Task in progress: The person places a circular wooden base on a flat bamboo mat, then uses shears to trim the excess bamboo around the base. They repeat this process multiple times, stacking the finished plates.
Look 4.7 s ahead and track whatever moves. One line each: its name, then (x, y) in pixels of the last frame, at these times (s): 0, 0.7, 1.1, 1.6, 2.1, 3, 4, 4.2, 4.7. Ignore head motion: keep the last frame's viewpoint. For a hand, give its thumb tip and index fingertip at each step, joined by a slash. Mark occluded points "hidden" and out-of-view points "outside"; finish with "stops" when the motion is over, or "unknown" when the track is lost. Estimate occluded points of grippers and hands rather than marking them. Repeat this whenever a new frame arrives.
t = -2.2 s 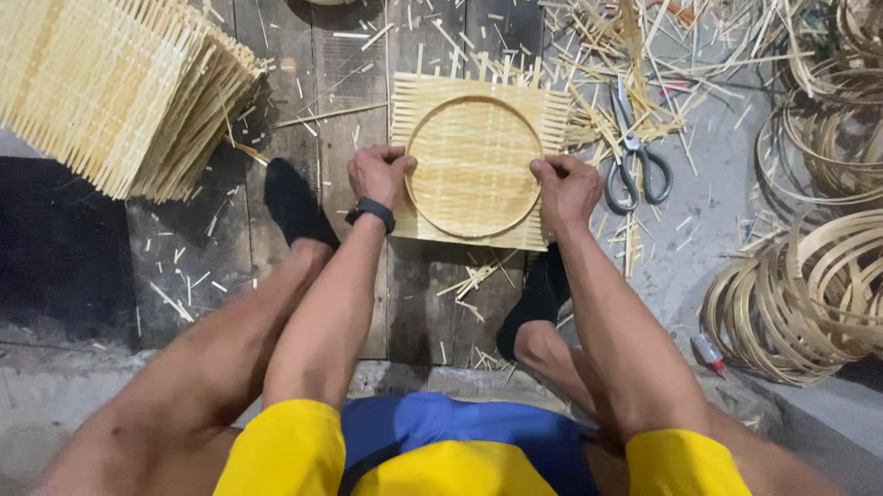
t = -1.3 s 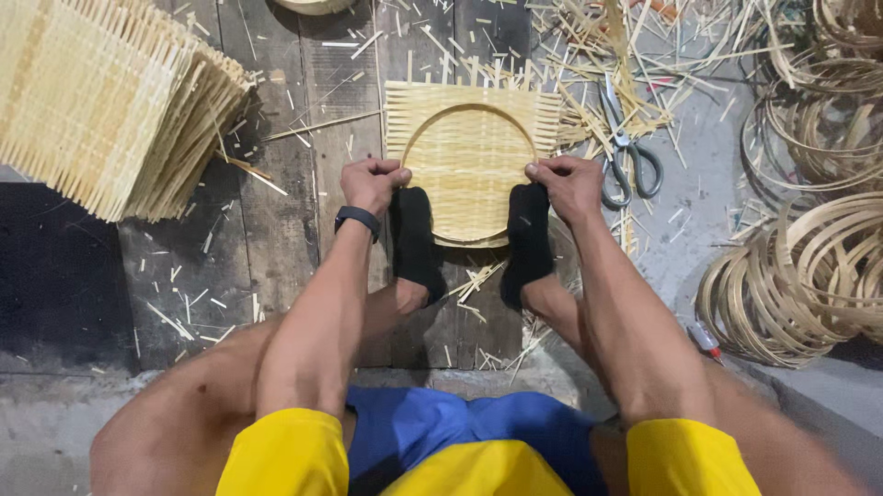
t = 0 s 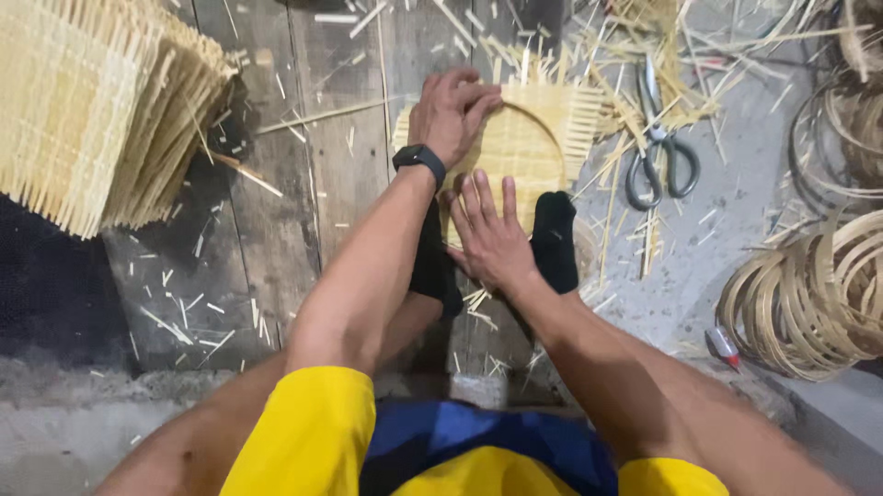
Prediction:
woven bamboo mat: (505, 156) (498, 177) (488, 170) (487, 182) (505, 186) (484, 170) (486, 165) (493, 167) (512, 190)
bamboo hoop: (501, 172) (498, 174) (487, 170) (487, 182) (504, 185) (484, 170) (485, 165) (493, 167) (509, 190)
round wooden base with handle: hidden hidden hidden hidden (505, 162) (490, 171) (489, 165) (497, 169) (507, 187)
gray-handled shears: (657, 135) (657, 135) (657, 135) (657, 135) (657, 135) (661, 211) (586, 188) (591, 176) (634, 183)
left hand: (498, 94)/(496, 84) (504, 90)/(491, 100) (490, 81)/(471, 106) (475, 82)/(461, 110) (471, 222)/(483, 209) (503, 204)/(521, 127) (501, 201)/(482, 128) (521, 197)/(466, 117) (538, 138)/(546, 79)
right hand: (449, 248)/(453, 191) (535, 104)/(534, 107) (541, 86)/(529, 106) (550, 107)/(543, 137) (680, 204)/(681, 199) (631, 226)/(634, 246) (569, 206)/(589, 205) (586, 202)/(621, 178) (606, 199)/(613, 209)

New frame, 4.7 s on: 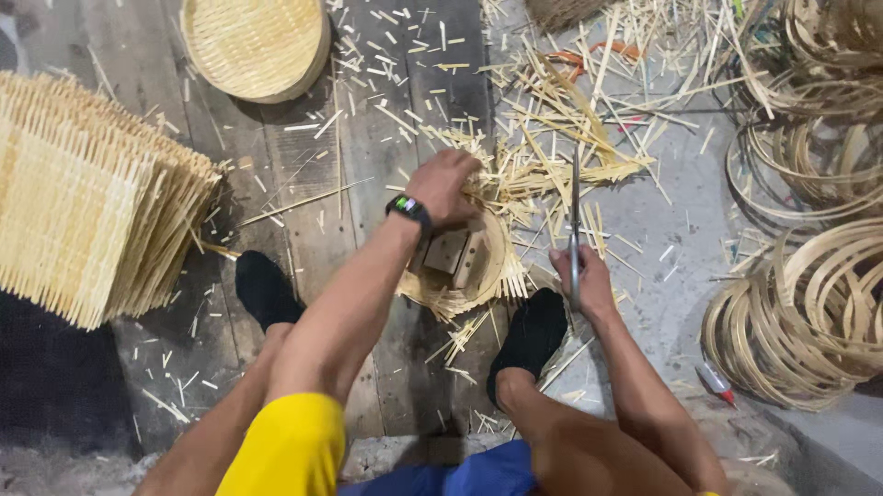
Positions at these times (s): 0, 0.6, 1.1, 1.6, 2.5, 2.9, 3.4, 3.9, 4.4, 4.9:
woven bamboo mat: (458, 259) (452, 272) (448, 260) (448, 256) (444, 253) (447, 249) (449, 254) (443, 247) stops
gray-handled shears: (574, 237) (551, 260) (535, 241) (535, 231) (531, 224) (534, 222) (516, 218) (519, 214) (511, 214) (507, 210)
left hand: (473, 211)/(471, 163) (457, 203)/(474, 173) (469, 278)/(420, 222) (463, 292)/(443, 218) (472, 277)/(411, 221) (458, 288)/(430, 217) (438, 287)/(452, 217) (472, 271)/(408, 219) (461, 289)/(436, 211) (443, 292)/(458, 216)
right hand: (552, 254)/(562, 262) (539, 281)/(564, 274) (545, 257)/(560, 242) (554, 245)/(568, 229) (551, 237)/(568, 221) (547, 232)/(566, 215) (532, 236)/(556, 207) (537, 239)/(554, 211) (531, 234)/(552, 211) (534, 228)/(545, 209)

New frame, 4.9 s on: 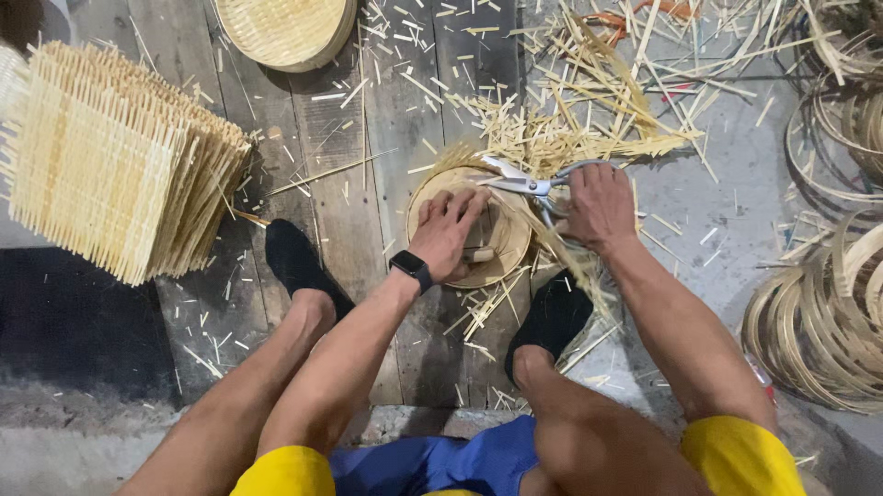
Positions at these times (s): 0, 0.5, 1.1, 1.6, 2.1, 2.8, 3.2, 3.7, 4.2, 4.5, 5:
woven bamboo mat: (472, 225) (472, 226) (471, 230) (468, 234) (458, 218) (481, 248) (484, 249) (479, 245) (486, 226) (490, 226) (486, 220)
bamboo hoop: (472, 225) (472, 226) (471, 230) (468, 234) (458, 218) (481, 248) (484, 249) (479, 245) (486, 226) (490, 226) (486, 220)
round wooden base with handle: (475, 229) (473, 225) (473, 232) (471, 235) (460, 219) (480, 253) (481, 253) (478, 249) (481, 222) stops
gray-handled shears: (539, 187) (550, 192) (571, 200) (598, 180) (636, 288) (639, 160) stops
left hand: (469, 270)/(487, 192) (483, 263)/(479, 188) (456, 276)/(497, 215) (468, 265)/(496, 223) (473, 212)/(444, 189) (477, 197)/(472, 184) (476, 192)/(471, 186) (431, 225)/(425, 230) (424, 237)/(434, 237) (458, 265)/(466, 258) (470, 274)/(475, 271)
right hand: (568, 207)/(581, 188) (574, 202)/(585, 186) (584, 210)/(603, 193) (595, 203)/(613, 190) (636, 304)/(664, 302) (549, 221)/(560, 206) (527, 221)/(535, 223) (532, 244)/(537, 241) (530, 244)/(526, 248) (527, 249)/(526, 260) (524, 255)/(521, 260)

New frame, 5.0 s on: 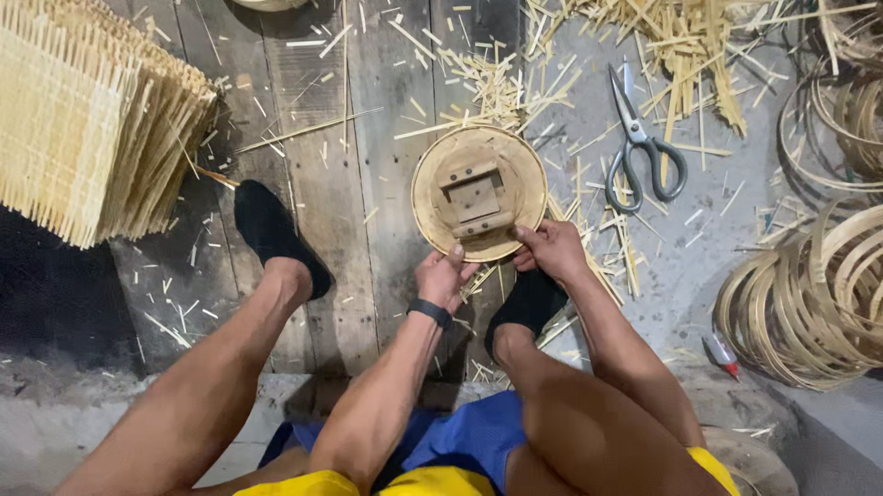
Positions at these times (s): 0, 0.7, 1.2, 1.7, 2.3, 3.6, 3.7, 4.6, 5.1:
woven bamboo mat: (479, 193) (486, 165) (440, 168) (369, 173) (431, 191) outside stops
bamboo hoop: (479, 193) (486, 165) (440, 168) (369, 173) (431, 191) outside stops
round wooden base with handle: (476, 196) (508, 188) (518, 203) (436, 193) stops
woven bamboo mat: (55, 124) (55, 124) (55, 124) (55, 124) (55, 124) (55, 124) (55, 124) (36, 91) (64, 101)
left hand: (460, 248)/(465, 245) (457, 193)/(456, 164) (385, 146)/(390, 129) (285, 114)/(299, 129) (388, 120)/(392, 114) (306, 24)/(310, 2) (302, 23)/outside (129, 152)/(104, 161) (191, 177)/(139, 138)
right hand: (517, 231)/(513, 235) (473, 209)/(541, 158) (552, 210)/(532, 182) (570, 191)/(539, 188) (539, 208)/(518, 208) (524, 253)/(519, 246) (524, 252)/(518, 246) (518, 246)/(513, 239) (519, 244)/(516, 238)

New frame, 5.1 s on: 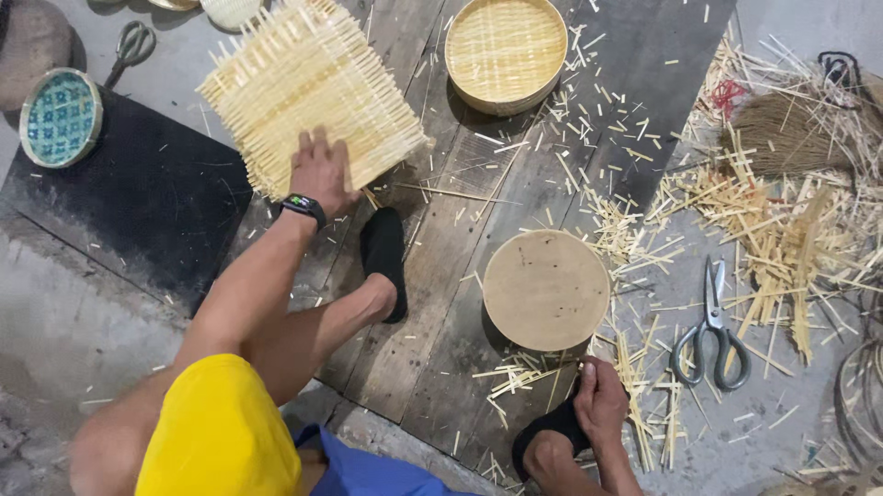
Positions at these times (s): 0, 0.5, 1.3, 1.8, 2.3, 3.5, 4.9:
woven bamboo mat: (312, 99) (316, 105) (562, 291) (549, 287) (528, 269) (581, 282) (581, 282)
bamboo hoop: hidden hidden hidden hidden hidden outside (630, 312)
left hand: (357, 188)/(343, 145) (340, 183)/(335, 151) (526, 346)/(540, 328) (496, 267)/(490, 259) (493, 260)/(484, 249) (549, 227)/(537, 201) (565, 211)/(546, 241)
right hand: (591, 364)/(588, 358) (592, 362)/(587, 356) (608, 321)/(615, 312) (605, 318)/(617, 311) outside outside (771, 299)/(750, 371)

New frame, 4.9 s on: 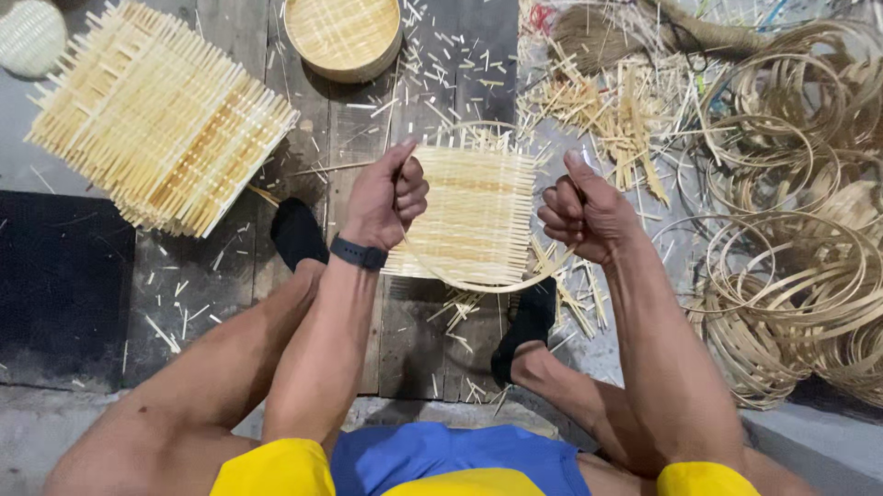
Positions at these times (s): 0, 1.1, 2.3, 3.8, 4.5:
woven bamboo mat: (462, 211) (462, 211) (462, 211) (462, 211) (454, 193)
bamboo hoop: (488, 207) (493, 179) (445, 223) (445, 225) (449, 210)
left hand: (405, 142)/(400, 175) (393, 168)/(407, 197) (390, 215)/(382, 208) (389, 218)/(380, 215) (442, 159)/(442, 157)
right hand: (576, 152)/(585, 213) (600, 169)/(577, 213) (498, 218)/(508, 212) (498, 216)/(506, 213) (411, 273)/(417, 226)

